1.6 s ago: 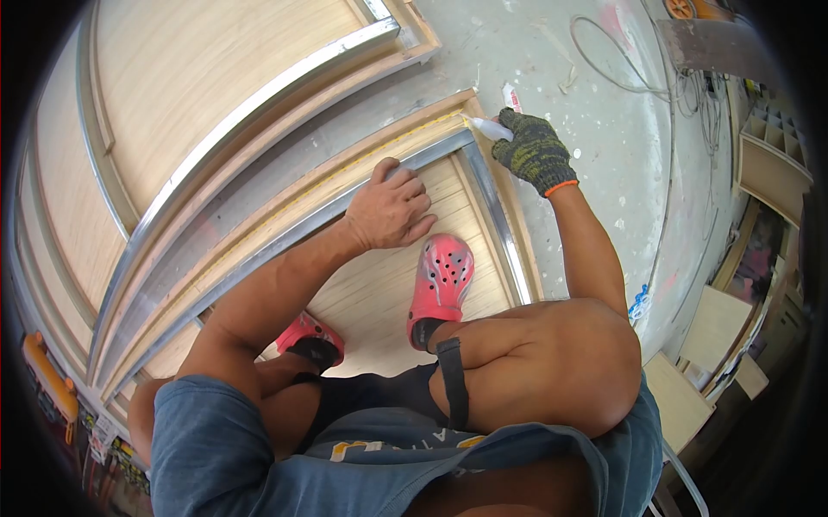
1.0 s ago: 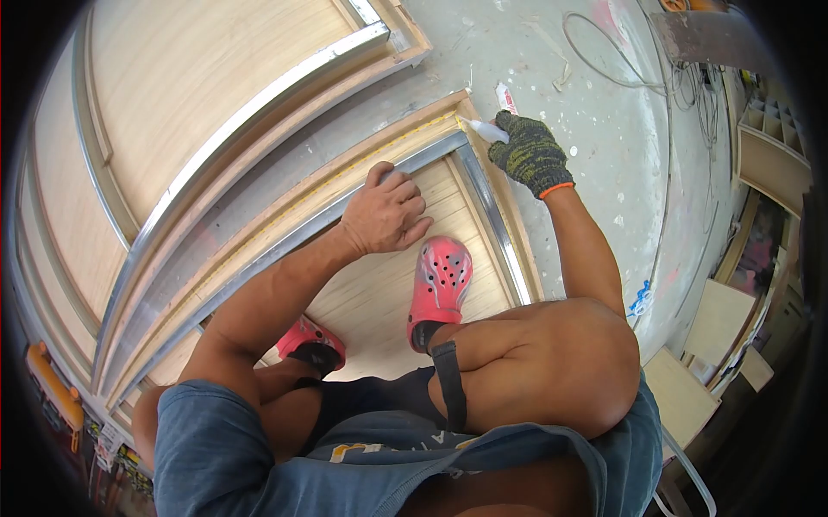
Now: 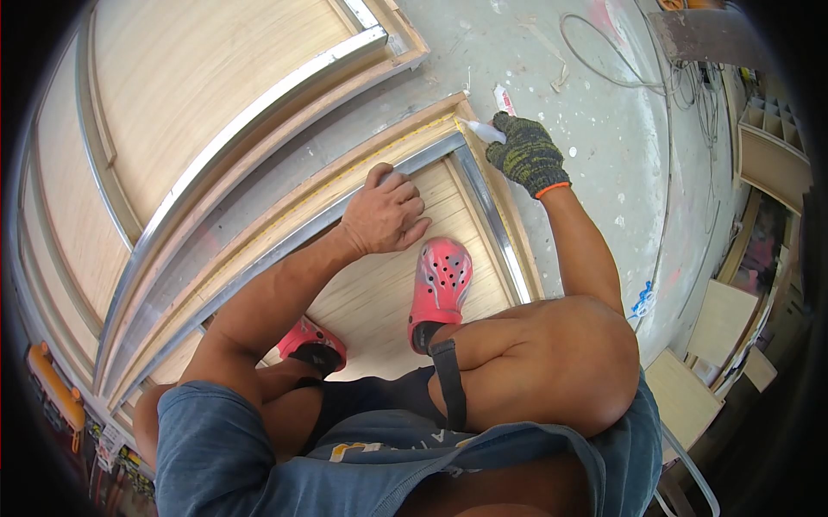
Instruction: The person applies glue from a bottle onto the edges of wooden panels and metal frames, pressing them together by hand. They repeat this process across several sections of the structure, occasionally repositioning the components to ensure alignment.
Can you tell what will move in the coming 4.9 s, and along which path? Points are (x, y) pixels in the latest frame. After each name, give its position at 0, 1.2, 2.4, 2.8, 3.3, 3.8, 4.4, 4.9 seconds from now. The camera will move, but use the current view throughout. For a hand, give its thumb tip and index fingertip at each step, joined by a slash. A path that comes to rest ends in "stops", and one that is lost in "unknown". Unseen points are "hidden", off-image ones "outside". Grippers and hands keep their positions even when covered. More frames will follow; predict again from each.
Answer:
small white tube with red label: (505, 101) (505, 101) (446, 117) stops
left hand: (425, 225)/(410, 212) (396, 214)/(398, 183) unknown
right hand: (490, 150)/(495, 129) (496, 114)/(514, 107) (454, 120)/(461, 115) (451, 117)/(458, 113) (449, 116)/(456, 113) (447, 115)/(456, 113) (452, 114)/(456, 108) (450, 112)/(452, 108)

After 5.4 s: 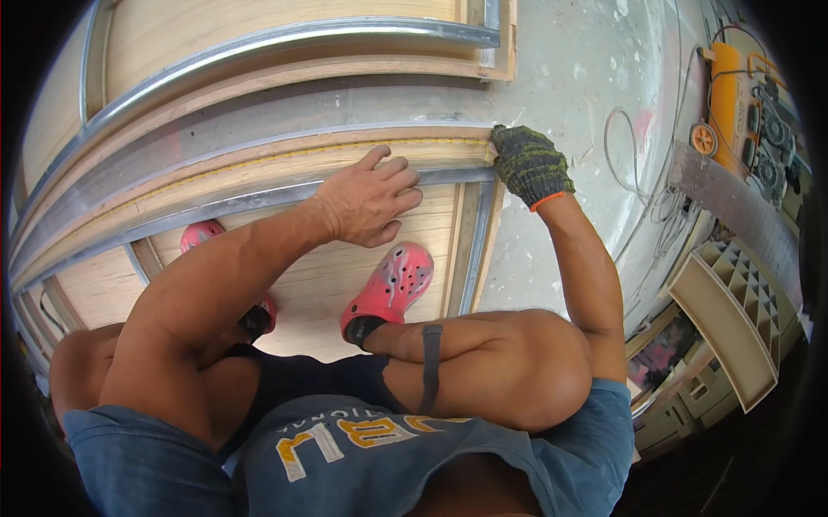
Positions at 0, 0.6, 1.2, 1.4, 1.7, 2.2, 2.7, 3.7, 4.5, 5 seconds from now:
small white tube with red label: (492, 150) hidden hidden hidden (494, 150) (530, 163) (503, 153) (502, 151) (502, 152) (506, 157)
right hand: (503, 150)/(502, 144) (505, 151)/(502, 145) (498, 151)/(502, 143) (501, 151)/(502, 145) (505, 153)/(505, 147) (530, 174)/(538, 152) (507, 166)/(508, 155) (501, 158)/(507, 152) (503, 160)/(505, 149) (506, 164)/(510, 156)

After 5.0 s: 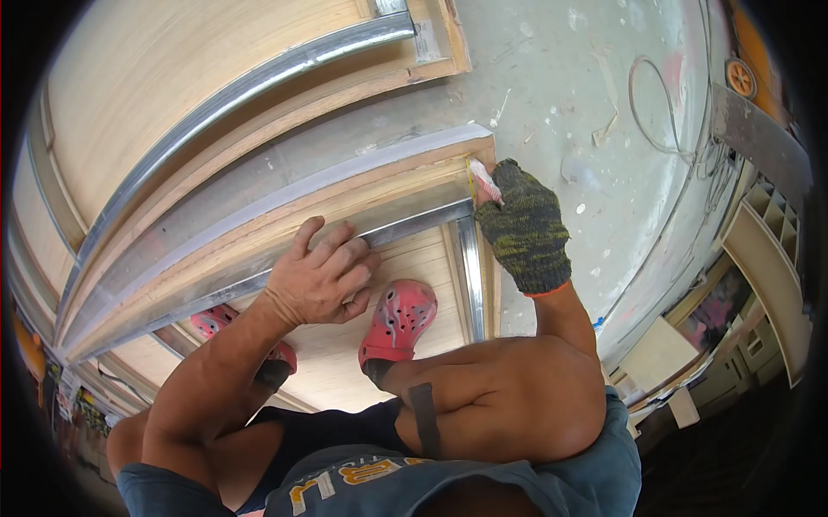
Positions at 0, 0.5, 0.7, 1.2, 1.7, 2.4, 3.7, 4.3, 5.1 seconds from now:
small white tube with red label: (485, 181) (514, 175) (522, 191) (489, 191) (470, 183) (470, 182) (472, 183) (469, 183) (540, 200)
left hand: (361, 288)/(372, 263) (362, 291)/(372, 265) (360, 291)/(371, 265) (360, 293)/(367, 265) (359, 295)/(364, 267) (359, 295)/(363, 266) (360, 295)/(363, 267) (359, 295)/(362, 267) (432, 193)/(460, 179)
right hand: (485, 192)/(491, 178) (522, 195)/(537, 162) (512, 201)/(529, 162) (493, 200)/(505, 174) (480, 191)/(475, 172) (476, 185)/(478, 171) (474, 183)/(479, 169) (472, 183)/(479, 169) (536, 206)/(548, 194)

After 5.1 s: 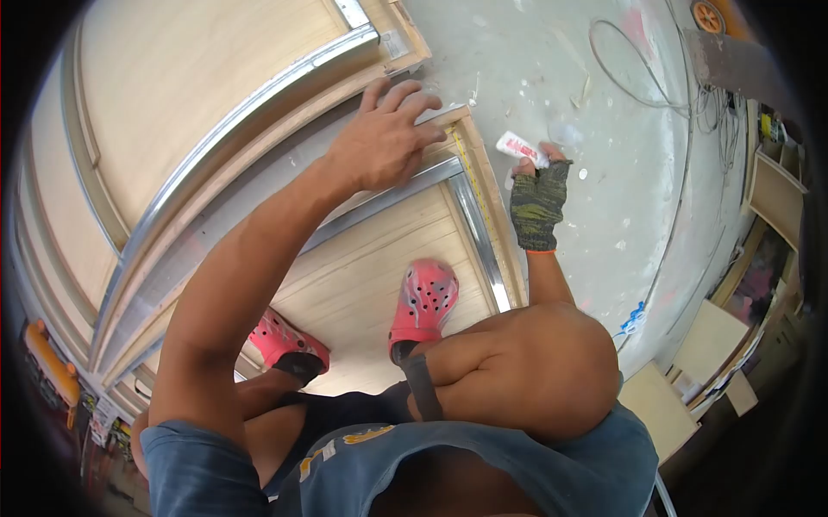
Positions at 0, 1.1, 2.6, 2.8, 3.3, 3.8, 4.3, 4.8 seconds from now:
translucent white glue bottle: hidden (551, 121) (350, 219) (351, 218) (348, 219) (348, 218) (325, 234) (272, 266)
small white tube with red label: (521, 150) (509, 179) hidden hidden hidden hidden hidden hidden
left hand: (416, 148)/(437, 133) (210, 180)/(218, 157) (146, 268)/(136, 227) (147, 267)/(137, 228) (147, 270)/(137, 229) stops
right hand: (521, 158)/(532, 147) (534, 120)/(543, 113) (356, 243)/(360, 205) (358, 243)/(359, 199) (351, 246)/(362, 200) (351, 242)/(362, 202) (330, 256)/(334, 221) (279, 286)/(278, 251)

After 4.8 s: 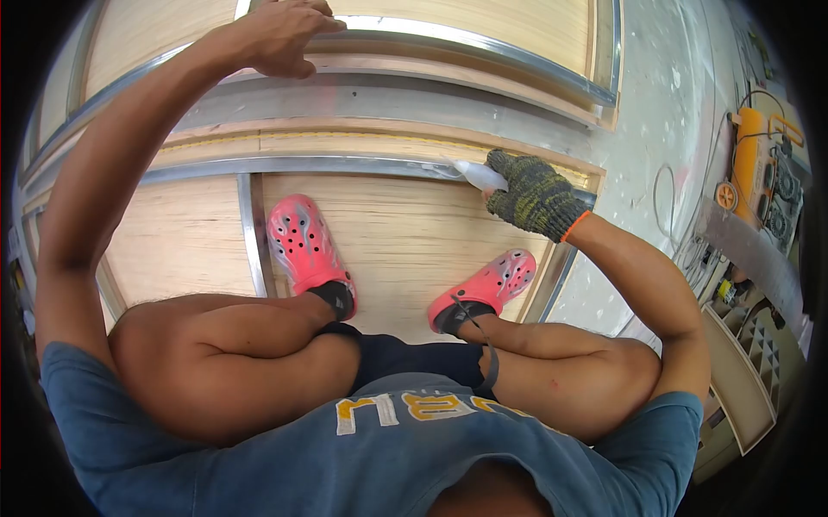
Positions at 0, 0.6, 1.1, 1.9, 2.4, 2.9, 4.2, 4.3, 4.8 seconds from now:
translucent white glue bottle: (483, 177) (466, 169) (466, 170) (333, 141) (304, 150) (301, 148) (197, 136) (196, 137) (189, 138)
left hand: (302, 64)/(340, 24) (293, 68)/(334, 24) (291, 68)/(331, 25) (268, 165)/(253, 145) (266, 179)/(259, 175) (267, 178)/(258, 177) (192, 169)/(185, 169) (190, 170)/(182, 170) (181, 169)/(172, 172)
right hand: (489, 197)/(493, 170) (475, 188)/(476, 154) (473, 187)/(475, 157) (339, 159)/(342, 135) (302, 168)/(316, 143) (298, 167)/(317, 140) (194, 151)/(208, 126) (194, 151)/(208, 126) (184, 156)/(202, 120)

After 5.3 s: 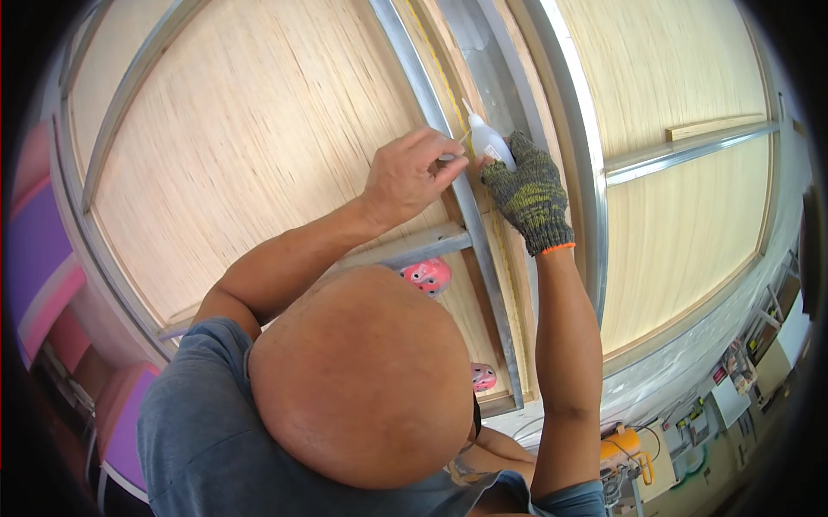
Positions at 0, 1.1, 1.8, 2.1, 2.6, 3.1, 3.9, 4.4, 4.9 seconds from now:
translucent white glue bottle: (490, 143) (465, 94) (669, 326) outside hidden hidden outside outside outside
left hand: (461, 162)/(456, 152) (438, 118)/(427, 100) (465, 195)/(421, 143) (329, 236)/(298, 192) (127, 244)/(127, 217) unknown
right hand: (479, 156)/(502, 150) (454, 105)/(489, 93) (651, 345)/(663, 298) outside/(610, 502) unknown

